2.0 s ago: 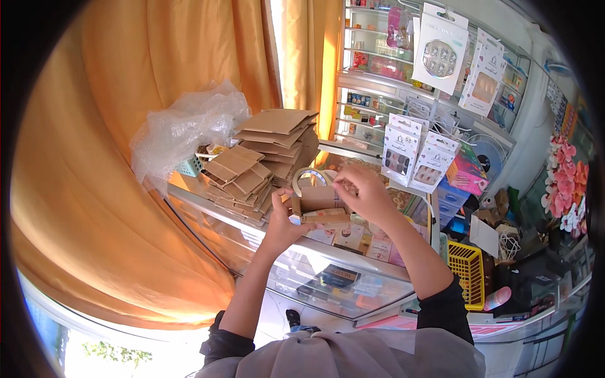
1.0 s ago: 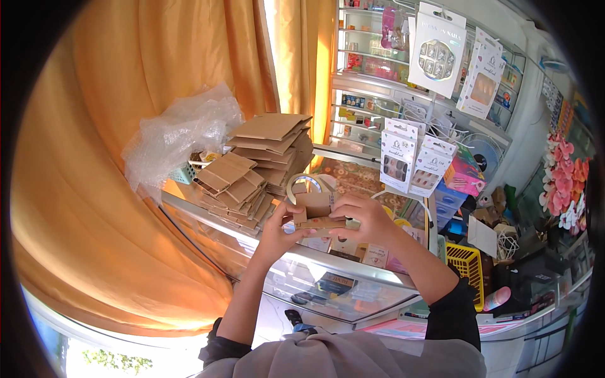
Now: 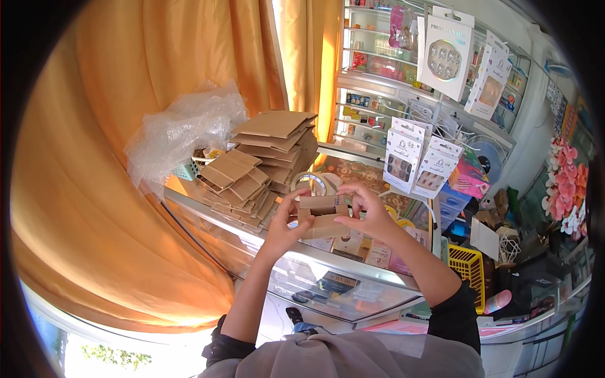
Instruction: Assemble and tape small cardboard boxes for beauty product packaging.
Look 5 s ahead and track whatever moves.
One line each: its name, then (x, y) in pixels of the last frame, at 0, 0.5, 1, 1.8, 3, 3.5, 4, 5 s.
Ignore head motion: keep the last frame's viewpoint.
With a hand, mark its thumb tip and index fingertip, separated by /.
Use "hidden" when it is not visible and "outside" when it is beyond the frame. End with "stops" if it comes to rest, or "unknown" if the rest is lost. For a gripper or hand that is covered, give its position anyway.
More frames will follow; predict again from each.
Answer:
roll of clear tape: (310, 185) (310, 185) (310, 185) (320, 179) (331, 183) (323, 189) stops
left hand: (310, 219)/(305, 190) (311, 219)/(317, 212) (319, 224)/(318, 213) (322, 223)/(319, 212) (316, 227)/(316, 212) (316, 226)/(316, 212) (324, 222)/(322, 197) (316, 216)/(327, 198)
right hand: (339, 223)/(342, 188) (337, 223)/(334, 213) (334, 203)/(337, 203) (314, 179)/(321, 185) (331, 205)/(329, 199) (327, 217)/(332, 209) (325, 223)/(330, 214) (324, 221)/(328, 212)

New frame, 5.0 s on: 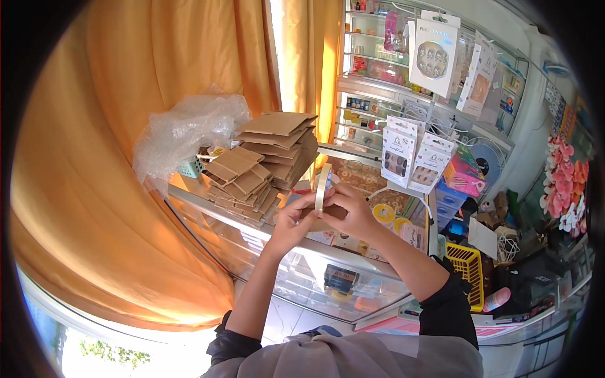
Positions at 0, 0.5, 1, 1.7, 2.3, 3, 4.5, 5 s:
left hand: (316, 211)/(326, 194) (315, 208)/(324, 197) (317, 209)/(324, 195) (324, 213)/(327, 197) (323, 222)/(329, 212) (324, 225)/(324, 217) (319, 225)/(325, 224) (322, 224)/(325, 224)
right hand: (323, 216)/(327, 207) (321, 215)/(327, 207) (321, 215)/(327, 207) (323, 213)/(326, 205) (326, 205)/(331, 191) (321, 205)/(321, 180) (321, 202)/(325, 179) (322, 199)/(326, 178)

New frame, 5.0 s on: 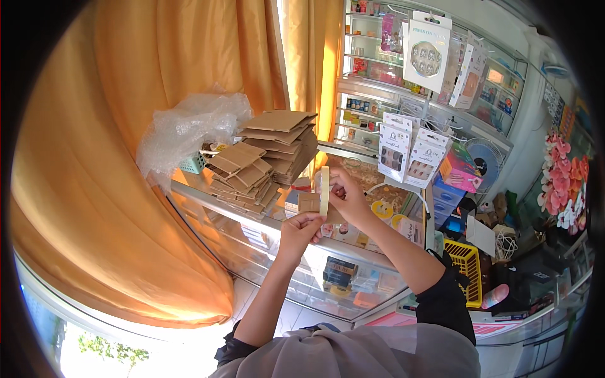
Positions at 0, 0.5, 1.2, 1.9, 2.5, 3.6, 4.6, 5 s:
small brown cardboard box: (318, 206) (318, 206) (318, 206) (318, 206) (318, 206) (327, 211) stops
left hand: (322, 217)/(325, 218) (322, 216)/(324, 218) (317, 218)/(323, 217) (319, 218)/(322, 222) (316, 220)/(321, 223) (317, 213)/(317, 191) (314, 215)/(317, 192) (321, 214)/(321, 196)
right hand: (322, 194)/(326, 174) (329, 182)/(333, 171) (329, 183)/(334, 171) (329, 186)/(333, 173) (322, 191)/(327, 185) (319, 197)/(326, 192) (322, 191)/(328, 186) (328, 182)/(332, 172)

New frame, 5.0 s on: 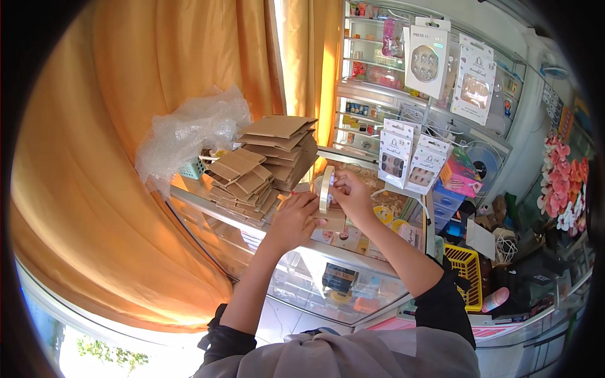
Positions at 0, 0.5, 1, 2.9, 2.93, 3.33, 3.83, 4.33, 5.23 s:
roll of clear tape: (327, 190) (322, 190) (331, 179) (334, 177) (334, 177) (334, 176) (334, 175) (332, 174) (326, 168)
left hand: (320, 221)/(320, 202) (321, 221)/(318, 205) (323, 221)/(321, 198) (322, 222)/(326, 209) (322, 222)/(326, 209) (320, 223)/(328, 214) (323, 206)/(327, 198) (328, 189)/(328, 181) (325, 188)/(327, 181)
right hand: (327, 189)/(331, 178) (320, 204)/(329, 197) (328, 201)/(327, 195) (328, 200)/(335, 194) (328, 200)/(335, 195) (328, 199)/(335, 194) (330, 197)/(335, 191) (329, 196)/(334, 191) (356, 212)/(356, 202)

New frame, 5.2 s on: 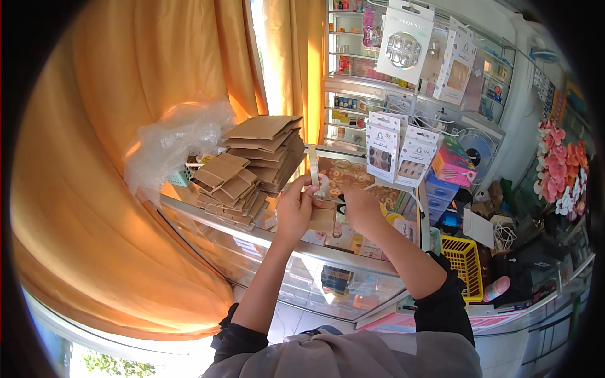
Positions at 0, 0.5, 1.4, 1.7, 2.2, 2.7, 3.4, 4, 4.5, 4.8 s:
roll of clear tape: (314, 166) (319, 168) (319, 169) (319, 168) (314, 167) (316, 169) (326, 173) (333, 183) stops
black-handled scissors: hidden (352, 204) (357, 213) (358, 209) (362, 211) (354, 217) (354, 220) (354, 220) (354, 220) hidden
left hand: (314, 187)/(316, 180) (312, 189)/(317, 184) (312, 189)/(318, 184) (313, 189)/(319, 183) (314, 187)/(318, 183) (316, 189)/(318, 184) (320, 191)/(322, 180) (315, 217)/(314, 193) (317, 227)/(313, 195) (316, 228)/(311, 200)
right hand: (348, 209)/(347, 199) (353, 207)/(357, 194) (369, 220)/(368, 213) (372, 218)/(364, 206) (374, 219)/(368, 207) (360, 217)/(362, 208) (325, 176)/(327, 174) (339, 197)/(337, 193) (316, 204)/(315, 204) (322, 199)/(316, 200)

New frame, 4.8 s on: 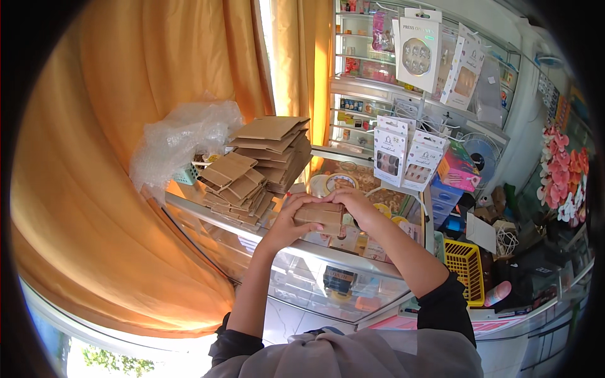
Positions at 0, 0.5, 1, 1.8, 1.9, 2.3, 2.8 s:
left hand: (322, 230)/(318, 202) (322, 230)/(315, 202) (319, 230)/(316, 202) (315, 228)/(317, 197) (314, 228)/(315, 197) (315, 223)/(316, 197) (316, 212)/(317, 187)

